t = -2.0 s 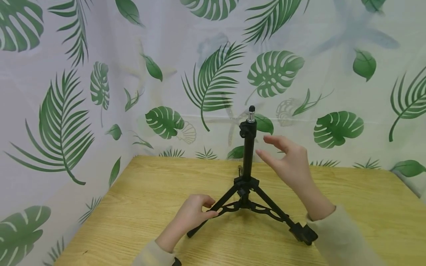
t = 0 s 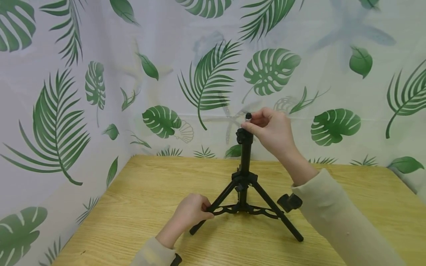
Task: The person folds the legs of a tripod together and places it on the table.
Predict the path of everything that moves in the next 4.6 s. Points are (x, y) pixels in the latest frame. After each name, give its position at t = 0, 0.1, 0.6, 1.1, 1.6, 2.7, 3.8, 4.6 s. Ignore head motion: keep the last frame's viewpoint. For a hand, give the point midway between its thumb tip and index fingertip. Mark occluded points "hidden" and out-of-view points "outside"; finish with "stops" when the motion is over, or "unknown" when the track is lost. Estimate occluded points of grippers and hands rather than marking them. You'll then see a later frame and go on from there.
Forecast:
left hand: (219, 207) (219, 206) (221, 205) (223, 205) (224, 205) (234, 196) (241, 191) (244, 191)

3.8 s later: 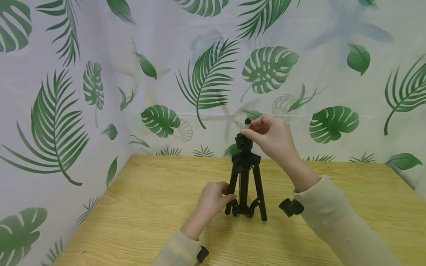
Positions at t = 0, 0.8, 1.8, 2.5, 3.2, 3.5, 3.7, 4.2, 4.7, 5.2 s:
right hand: (249, 131) (250, 131) (260, 182) (259, 189) (255, 186) (255, 185) (255, 186) (259, 181) (257, 176) (254, 179)

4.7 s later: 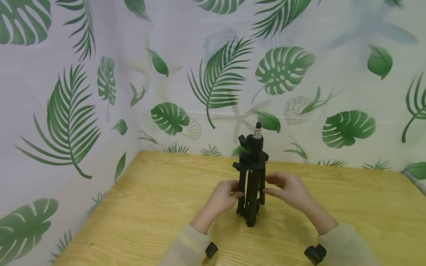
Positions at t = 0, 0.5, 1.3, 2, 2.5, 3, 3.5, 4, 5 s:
right hand: (266, 179) (264, 182) (266, 187) (268, 189) (267, 188) (264, 187) (263, 188) (263, 189) (262, 198)

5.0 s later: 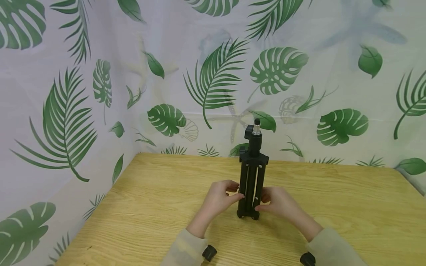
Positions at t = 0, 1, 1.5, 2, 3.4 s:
black folding tripod: (252, 172) (252, 172) (253, 173) (243, 175) (249, 201)
left hand: (246, 185) (244, 148) (262, 126) (233, 135) (209, 189)
right hand: (259, 197) (257, 206) (259, 206) (268, 200) (293, 196)

